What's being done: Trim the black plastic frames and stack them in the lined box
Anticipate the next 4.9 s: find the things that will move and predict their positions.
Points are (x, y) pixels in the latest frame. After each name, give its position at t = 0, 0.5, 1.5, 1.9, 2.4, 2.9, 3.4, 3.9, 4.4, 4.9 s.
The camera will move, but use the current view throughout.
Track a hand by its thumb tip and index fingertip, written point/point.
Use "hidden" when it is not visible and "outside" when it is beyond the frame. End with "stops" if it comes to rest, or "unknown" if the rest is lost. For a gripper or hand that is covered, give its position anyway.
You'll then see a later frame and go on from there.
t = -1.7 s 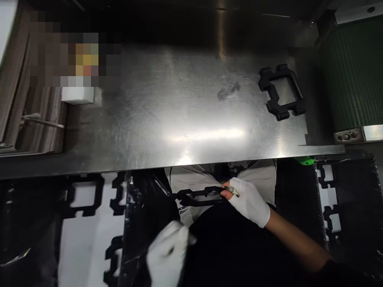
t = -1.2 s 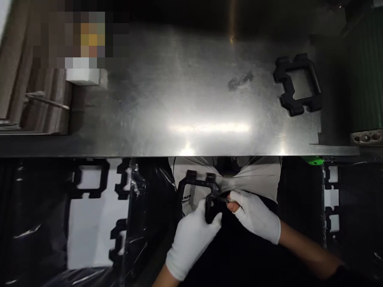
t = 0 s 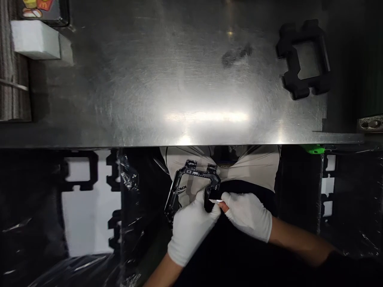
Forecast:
black plastic frame: (193, 190) (192, 190) (167, 208) (131, 135) (184, 111) (184, 112) (162, 145) (122, 211) (148, 203) (167, 209)
white craft knife: (219, 203) (219, 203) (258, 177) (267, 136) (204, 137) (229, 117) (253, 105) stops
white foam block: (36, 39) (36, 39) (36, 39) (36, 39) (36, 39) (36, 39) (36, 39) (33, 40) (153, 128) (176, 181)
left hand: (213, 202)/(204, 198) (214, 203)/(204, 197) (144, 206)/(183, 231) (101, 163)/(165, 152) (174, 130)/(191, 134) (176, 130)/(187, 136) (63, 186)/(116, 184) (152, 234)/(152, 206) (161, 229)/(154, 226) (175, 231)/(178, 212)
right hand: (220, 203)/(227, 205) (220, 204)/(227, 205) (250, 178)/(254, 187) (262, 137)/(257, 140) (210, 139)/(209, 133) (237, 119)/(234, 122) (194, 133)/(180, 135) (51, 69)/(38, 53) (122, 153)/(108, 135) (167, 200)/(152, 186)

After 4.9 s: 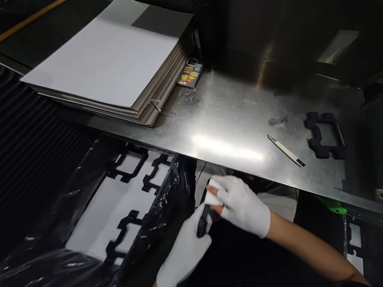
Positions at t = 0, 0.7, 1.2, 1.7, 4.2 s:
black plastic frame: (205, 215) (207, 206) (206, 203) (204, 188) hidden
white foam block: (214, 194) (212, 204) (243, 163) (204, 222) (201, 122)
left hand: (207, 239)/(212, 221) (207, 239)/(214, 220) (204, 235)/(209, 224) (210, 225)/(217, 211) unknown
right hand: (212, 205)/(206, 189) (214, 211)/(206, 194) (240, 169)/(240, 152) (202, 228)/(195, 215) (195, 128)/(198, 118)

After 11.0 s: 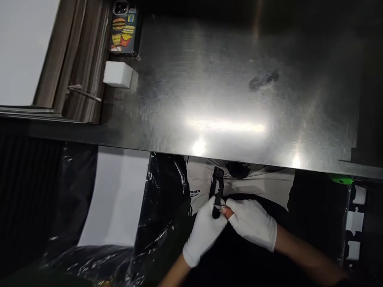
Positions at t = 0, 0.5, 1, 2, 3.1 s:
black plastic frame: (217, 192) (217, 191) (216, 194) (211, 194) (164, 180)
white craft knife: (223, 207) (221, 205) (227, 208) (230, 213) (278, 158)
left hand: (226, 210)/(225, 212) (224, 209)/(225, 211) (226, 212)/(225, 210) (229, 208)/(217, 219) (162, 164)/(169, 198)
right hand: (224, 208)/(227, 212) (223, 206)/(226, 213) (228, 207)/(235, 218) (233, 214)/(238, 223) (277, 160)/(274, 171)

